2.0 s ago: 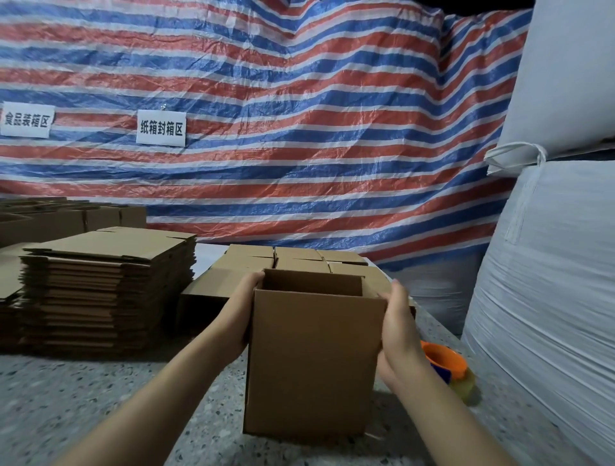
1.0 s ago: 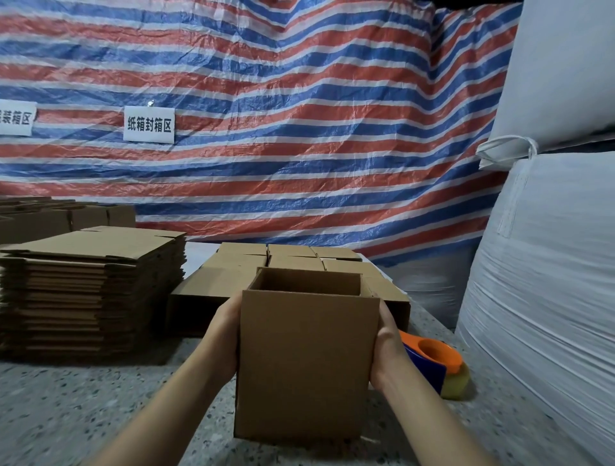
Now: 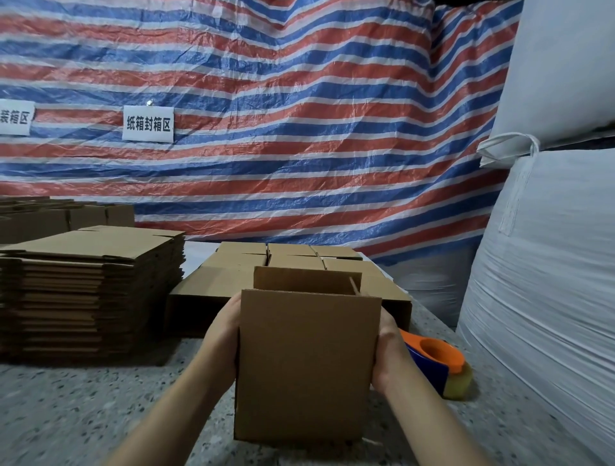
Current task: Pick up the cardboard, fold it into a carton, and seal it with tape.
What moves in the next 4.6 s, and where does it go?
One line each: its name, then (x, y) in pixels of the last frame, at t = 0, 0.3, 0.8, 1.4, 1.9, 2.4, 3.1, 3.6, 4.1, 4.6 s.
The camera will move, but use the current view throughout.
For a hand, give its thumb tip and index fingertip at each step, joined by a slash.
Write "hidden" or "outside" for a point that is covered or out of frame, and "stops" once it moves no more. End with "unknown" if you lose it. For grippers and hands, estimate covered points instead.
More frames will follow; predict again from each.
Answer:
brown cardboard carton: (306, 357) (305, 357) (304, 363) (305, 364) (305, 369) stops
orange and blue tape dispenser: (435, 365) (435, 365) (435, 365) (435, 365) (435, 365) (435, 365) (414, 358) (413, 349) (385, 250) (343, 264)
left hand: (264, 297)/(275, 310) (256, 292)/(273, 307) (255, 287)/(274, 305) (257, 301)/(250, 263) (252, 304)/(262, 306) (310, 296)/(306, 291) (339, 319)/(334, 296) (332, 315)/(334, 295) (331, 308)/(324, 296) (323, 290)/(314, 258)
right hand: (365, 300)/(344, 320) (357, 312)/(352, 326) (362, 291)/(337, 303) (348, 304)/(347, 278) (351, 304)/(346, 305) (357, 300)/(346, 307) (384, 343)/(419, 361) (394, 342)/(420, 353) (384, 207)/(372, 236) (333, 226)/(334, 255)

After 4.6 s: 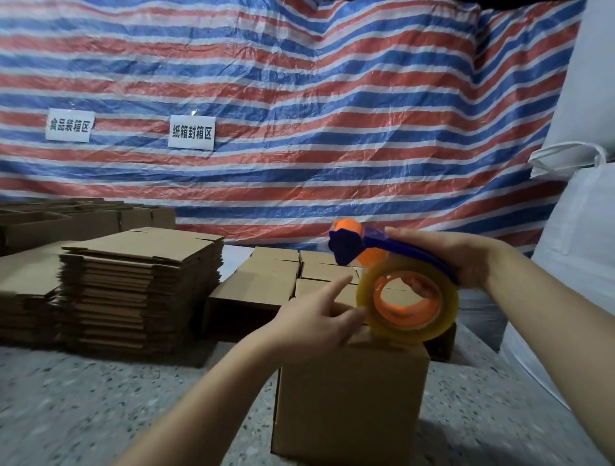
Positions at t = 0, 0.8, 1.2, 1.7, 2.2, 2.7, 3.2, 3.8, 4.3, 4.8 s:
orange and blue tape dispenser: (399, 282) (397, 287) (415, 285) (411, 292) (397, 293) (391, 292) stops
left hand: (371, 307)/(359, 272) (322, 264)/(333, 284) (304, 276)/(319, 287) (308, 264)/(308, 291) (288, 301)/(294, 314) (277, 305)/(278, 318) (278, 308)/(279, 325) (292, 313)/(294, 342) (292, 310)/(298, 344) (306, 319)/(291, 289)
right hand: (388, 240)/(384, 270) (369, 247)/(376, 278) (377, 244)/(390, 269) (369, 263)/(387, 280) (347, 269)/(371, 282) (341, 271)/(367, 282) stops

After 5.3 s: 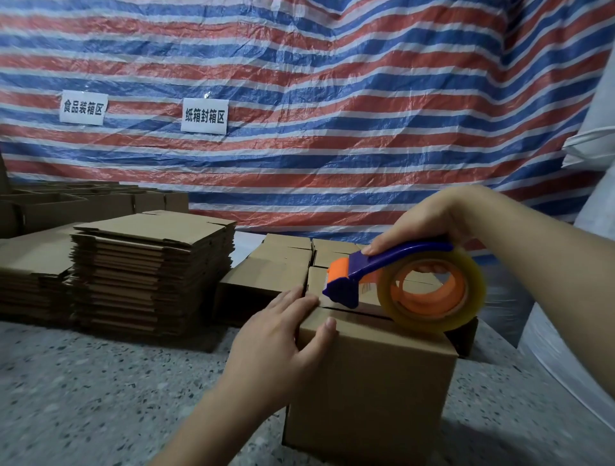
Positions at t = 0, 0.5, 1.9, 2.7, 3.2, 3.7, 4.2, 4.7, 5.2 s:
orange and blue tape dispenser: (414, 283) (487, 310) (539, 334) (587, 349) (542, 379) (510, 383) (570, 406) stops
left hand: (334, 320)/(322, 286) (339, 320)/(328, 294) (457, 372)/(413, 293) (468, 372)/(441, 321) (465, 371)/(447, 319) (465, 372)/(449, 315) (461, 369)/(448, 318) (464, 369)/(448, 312) (465, 369)/(446, 309)
right hand: (364, 256)/(390, 271) (429, 282)/(448, 297) (471, 294)/(484, 319) (510, 324)/(538, 339) (493, 371)/(534, 360) (462, 371)/(498, 392) (452, 317)/(432, 360) (441, 329)/(419, 348) (445, 331)/(418, 346)

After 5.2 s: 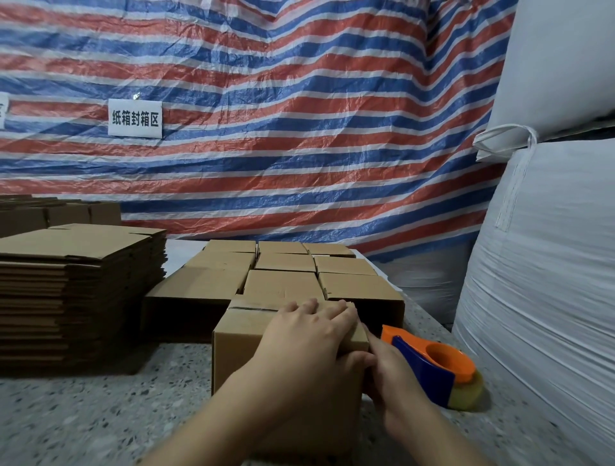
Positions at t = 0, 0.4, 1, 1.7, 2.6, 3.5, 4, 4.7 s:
brown cardboard carton: (289, 379) (290, 380) (290, 379) (280, 369) (282, 328) (241, 208) (231, 231) (227, 231)
left hand: (372, 351)/(359, 297) (369, 352)/(345, 294) (369, 349)/(339, 301) (226, 317)/(229, 294) (217, 302)/(215, 298) (213, 195)/(215, 198) (206, 216)/(206, 219) (206, 189)/(207, 201)
right hand: (363, 318)/(339, 336) (357, 334)/(338, 350) (364, 322)/(341, 332) (350, 306)/(341, 287) (340, 308)/(324, 315) (265, 195)/(256, 206) (250, 219)/(256, 227) (269, 199)/(274, 211)

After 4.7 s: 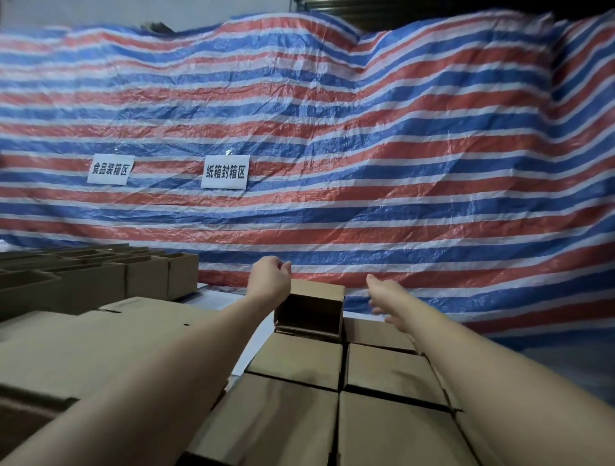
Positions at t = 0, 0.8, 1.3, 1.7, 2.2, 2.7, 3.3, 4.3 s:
brown cardboard carton: (106, 341) (106, 341) (123, 328) (121, 336) (220, 263) (346, 303) (399, 387) outside
left hand: (287, 259)/(287, 275) (165, 341)/(141, 313) (156, 386)/(148, 370) (165, 395)/(157, 383) (171, 223)/(170, 248) (265, 126)/(276, 182) (271, 217)/(262, 254) outside
right hand: (371, 275)/(375, 290) (405, 333)/(403, 369) (338, 354)/(345, 382) (334, 361)/(341, 385) (379, 297)/(387, 337) (561, 182)/(503, 221) outside/(577, 291) outside

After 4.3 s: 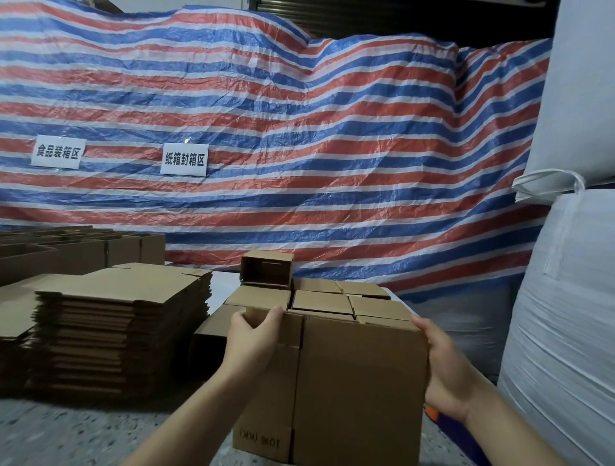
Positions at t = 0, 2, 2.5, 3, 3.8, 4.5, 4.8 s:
brown cardboard carton: (332, 386) hidden hidden (342, 405) (348, 408) (349, 420) (350, 420)

